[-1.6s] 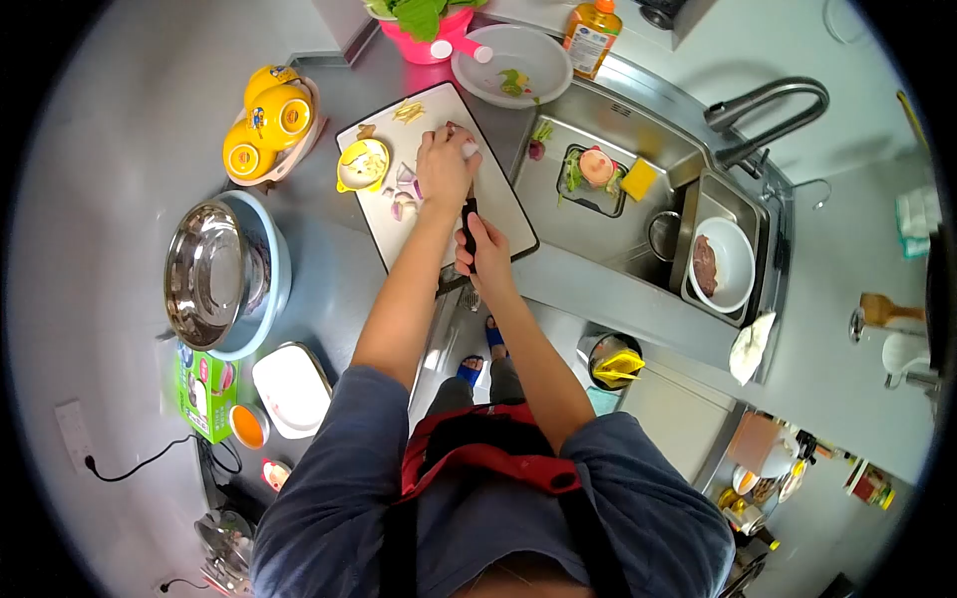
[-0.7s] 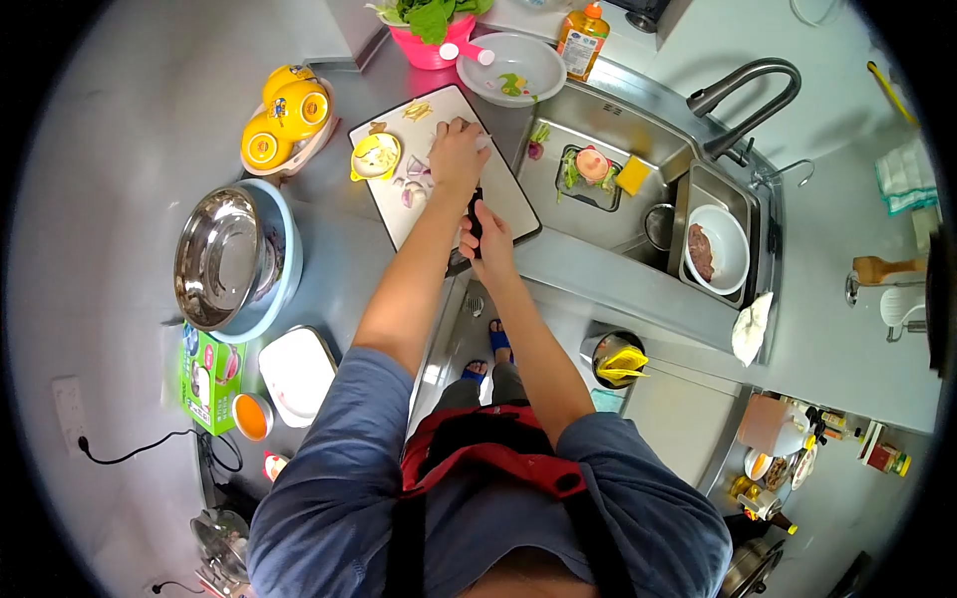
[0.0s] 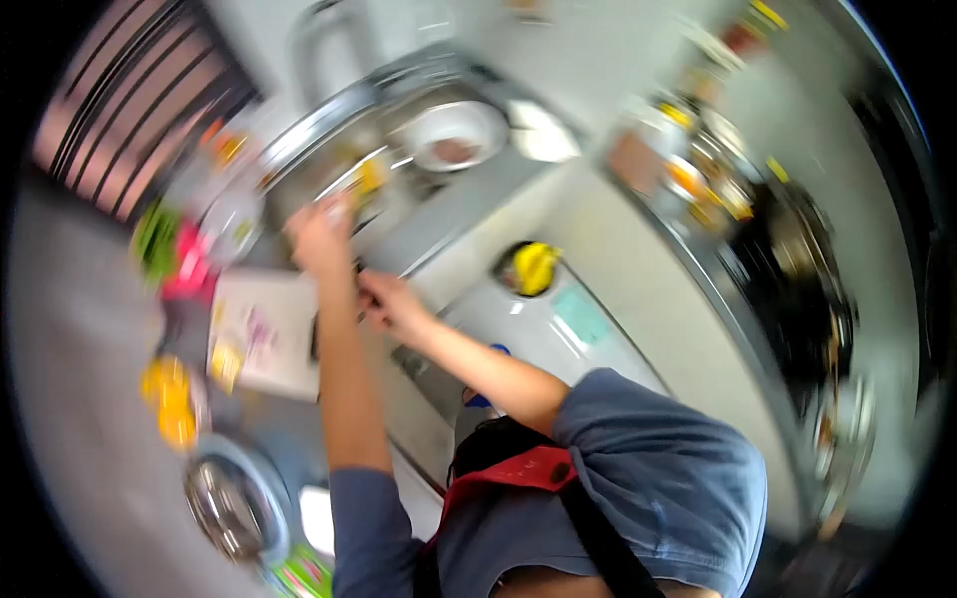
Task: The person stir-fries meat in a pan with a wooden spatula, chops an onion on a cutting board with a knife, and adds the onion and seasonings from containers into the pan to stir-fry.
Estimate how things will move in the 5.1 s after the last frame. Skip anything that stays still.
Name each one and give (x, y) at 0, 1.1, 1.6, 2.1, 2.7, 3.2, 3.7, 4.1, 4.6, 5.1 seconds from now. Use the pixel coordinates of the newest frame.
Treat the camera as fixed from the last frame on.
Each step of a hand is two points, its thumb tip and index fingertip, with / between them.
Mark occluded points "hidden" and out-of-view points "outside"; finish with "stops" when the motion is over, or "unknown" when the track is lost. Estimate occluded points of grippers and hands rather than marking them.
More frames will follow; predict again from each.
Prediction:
black-handled kitchen knife: (356, 263) (861, 350) (853, 358) (572, 329) (250, 304) (296, 320) (270, 329) (265, 342) (268, 337) (280, 314)
handful of chopped red onion: (335, 212) (828, 332) (815, 322) stops
handful of chopped red onion: (259, 329) (259, 329) (259, 329) (259, 329) (259, 329) (259, 336) (256, 327) (250, 334) (255, 329) (270, 283)
left hand: (340, 220)/(328, 204) (862, 339)/(860, 328) (847, 320)/(848, 320) (405, 401)/(354, 412) (275, 335)/(234, 354) (260, 325)/(227, 329) (253, 315)/(238, 316) (248, 320)/(240, 324) (252, 318)/(241, 318) (273, 275)/(265, 274)
right hand: (366, 274)/(366, 293) (858, 359)/(852, 361) (858, 371)/(854, 361) (590, 336)/(570, 341) (269, 294)/(262, 285) (320, 325)/(323, 332) (288, 345)/(294, 351) (278, 353)/(284, 353) (280, 348)/(286, 353) (286, 312)/(290, 327)

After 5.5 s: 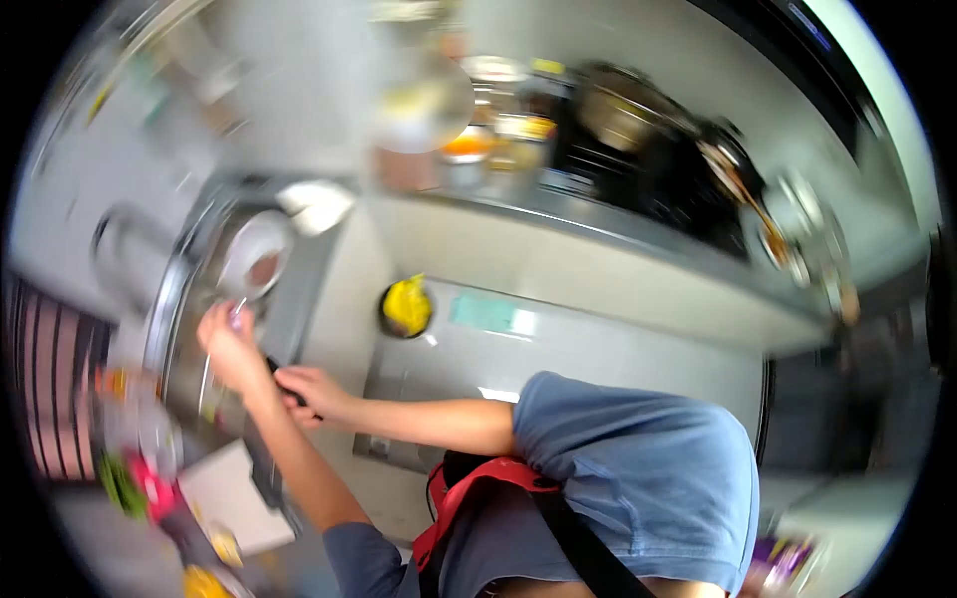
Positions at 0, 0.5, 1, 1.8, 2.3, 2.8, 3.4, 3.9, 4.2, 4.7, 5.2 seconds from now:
black-handled kitchen knife: (266, 363) (750, 185) (765, 157) (567, 236) (219, 487) hidden hidden hidden hidden hidden hidden
handful of chopped red onion: (238, 318) (752, 155) (749, 165) hidden hidden hidden hidden hidden hidden hidden hidden
wooden spatula: (748, 202) (748, 202) (748, 202) (748, 202) (748, 202) (748, 202) (758, 186) (762, 176) (754, 156) (779, 170) (767, 164)
left hand: (244, 312)/(232, 305) (755, 159)/(752, 152) (742, 137)/(737, 136) (499, 389)/(489, 385) outside (276, 417)/(278, 409) (732, 217)/(722, 232) (752, 214)/(748, 231) (753, 212)/(747, 228) (751, 213)/(748, 232) (747, 219)/(744, 236)
right hand: (282, 370)/(284, 390) (748, 193)/(743, 198) (766, 170)/(762, 175) (600, 256)/(578, 240) (248, 489)/(237, 485) (609, 243)/(610, 237) (773, 209)/(770, 202) (783, 190)/(779, 189) (769, 171)/(767, 170) (810, 186)/(802, 175) (800, 180)/(795, 177)

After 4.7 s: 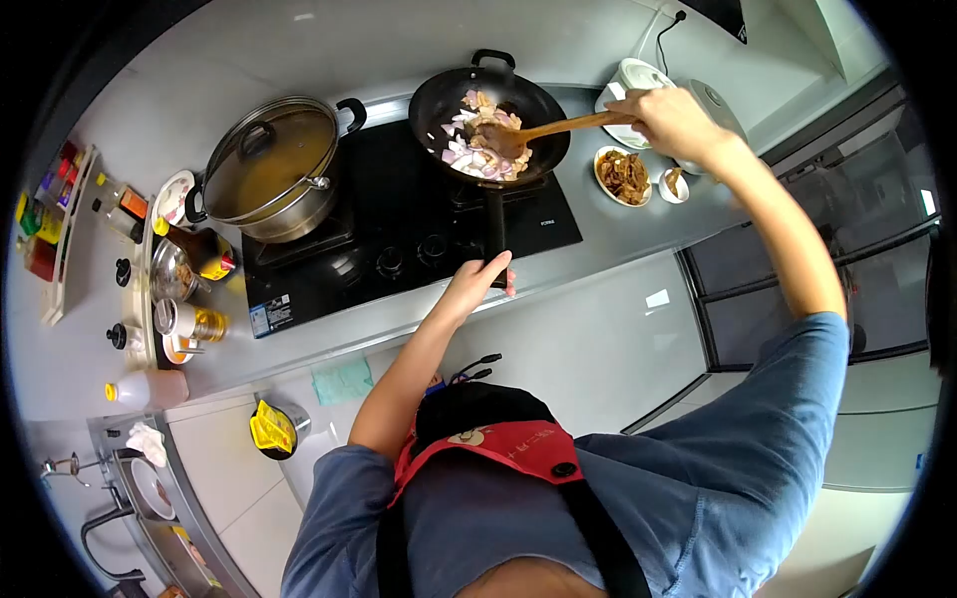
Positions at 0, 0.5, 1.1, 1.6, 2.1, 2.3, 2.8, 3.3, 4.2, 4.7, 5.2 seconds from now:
wooden spatula: (550, 129) (529, 120) (525, 113) (512, 145) (522, 126) (551, 128) (503, 128) (549, 158) (540, 118) (513, 135) (536, 121)
left hand: (508, 252)/(512, 284) (504, 263)/(510, 289) (505, 263)/(510, 289) (506, 264)/(509, 292) (505, 265)/(507, 291) (506, 265)/(508, 290) (505, 265)/(508, 290) (502, 268)/(504, 292) (495, 281)/(494, 288) stops
right hand: (636, 126)/(612, 111) (615, 115)/(602, 112) (575, 130)/(569, 117) (565, 151)/(559, 142) (562, 128)/(567, 129) (593, 134)/(600, 133) (549, 131)/(553, 129) (592, 135)/(599, 136) (594, 133)/(588, 120) (562, 137)/(567, 139) (578, 122)/(582, 120)

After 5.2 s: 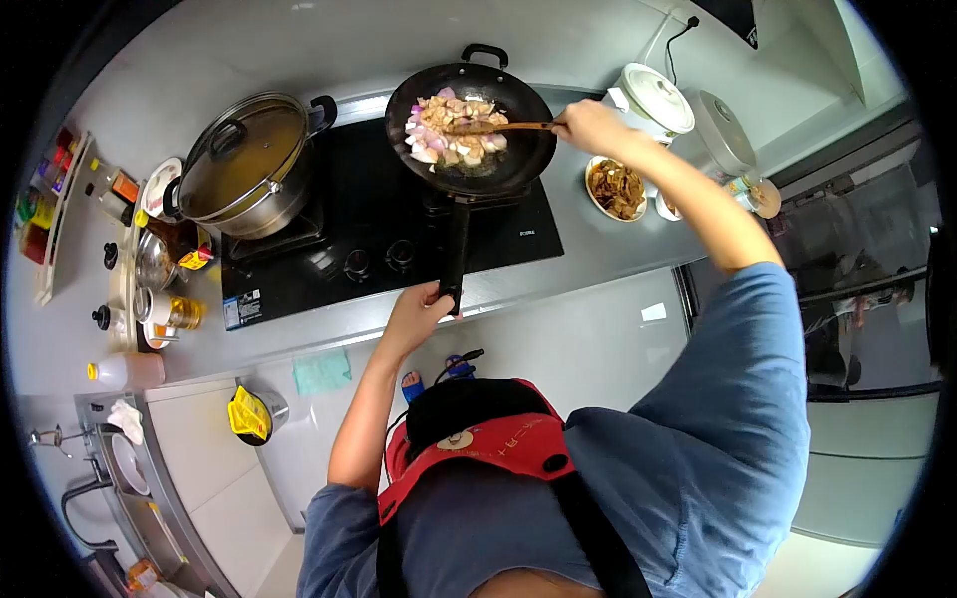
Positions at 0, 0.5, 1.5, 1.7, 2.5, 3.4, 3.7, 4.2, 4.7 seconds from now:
wooden spatula: (511, 126) (532, 127) (492, 132) (477, 140) (532, 170) (515, 99) (482, 89) (540, 164) (493, 138)
right hand: (557, 128)/(563, 126) (582, 126)/(583, 120) (558, 157)/(547, 137) (541, 162)/(532, 146) (586, 160)/(585, 154) (567, 113)/(563, 102) (550, 90)/(541, 87) (618, 163)/(604, 159) (539, 156)/(542, 151)

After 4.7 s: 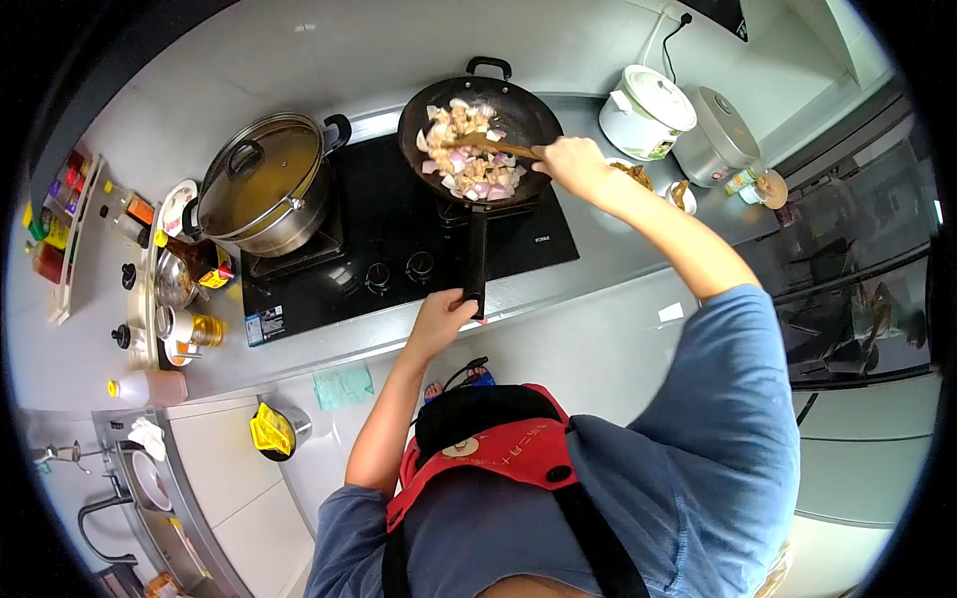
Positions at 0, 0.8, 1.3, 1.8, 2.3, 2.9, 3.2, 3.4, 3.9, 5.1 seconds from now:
wooden spatula: (504, 148) (535, 131) (531, 126) (513, 131) (518, 146) (498, 140) (540, 155) (558, 175) (587, 126) (509, 141)
left hand: (475, 306)/(480, 312) (495, 307)/(501, 312) (498, 310)/(504, 313) (497, 309)/(503, 318) (495, 310)/(501, 317) (493, 310)/(498, 316) (493, 309)/(498, 316) (498, 309)/(501, 315) (499, 309)/(506, 312) (391, 351)/(398, 337)
right hand: (549, 162)/(552, 158) (599, 122)/(604, 124) (574, 148)/(570, 138) (566, 139)/(553, 130) (588, 157)/(563, 147) (557, 154)/(540, 147) (613, 156)/(593, 146) (619, 160)/(603, 154) (629, 113)/(623, 114) (574, 164)/(552, 151)

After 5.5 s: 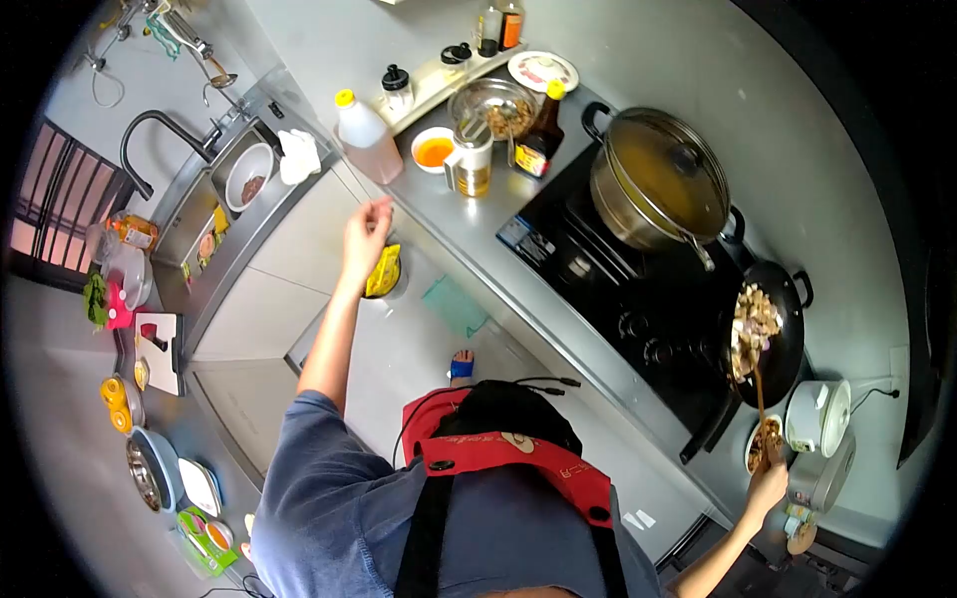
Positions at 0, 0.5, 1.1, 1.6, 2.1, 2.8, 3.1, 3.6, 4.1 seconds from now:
wooden spatula: (760, 392) (766, 364) (781, 351) (769, 400) (771, 409) (776, 396) stops
glass seasoning jar: (456, 69) (456, 69) (452, 50) (465, 27) (676, 353) (710, 418) (718, 415) (749, 416) (760, 402)
black jar lid with spoon: (455, 55) (455, 55) (452, 33) outside (698, 330) (749, 429) (749, 436) (757, 433) (765, 427)
left hand: (395, 212)/(395, 202) (463, 80)/(437, 73) (461, 49)/(447, 42) (462, 27)/(452, 20) (660, 353)/(654, 316) (692, 426)/(725, 391) (692, 421)/(733, 392) (719, 413)/(762, 396) (736, 408)/(771, 381)
right hand: (769, 456)/(773, 440) (762, 415)/(767, 407) (779, 409)/(782, 391) (763, 457)/(768, 437) (770, 466)/(776, 443) (736, 430)/(757, 412) (739, 445)/(755, 434) (745, 442)/(760, 437) (756, 437)/(769, 435)

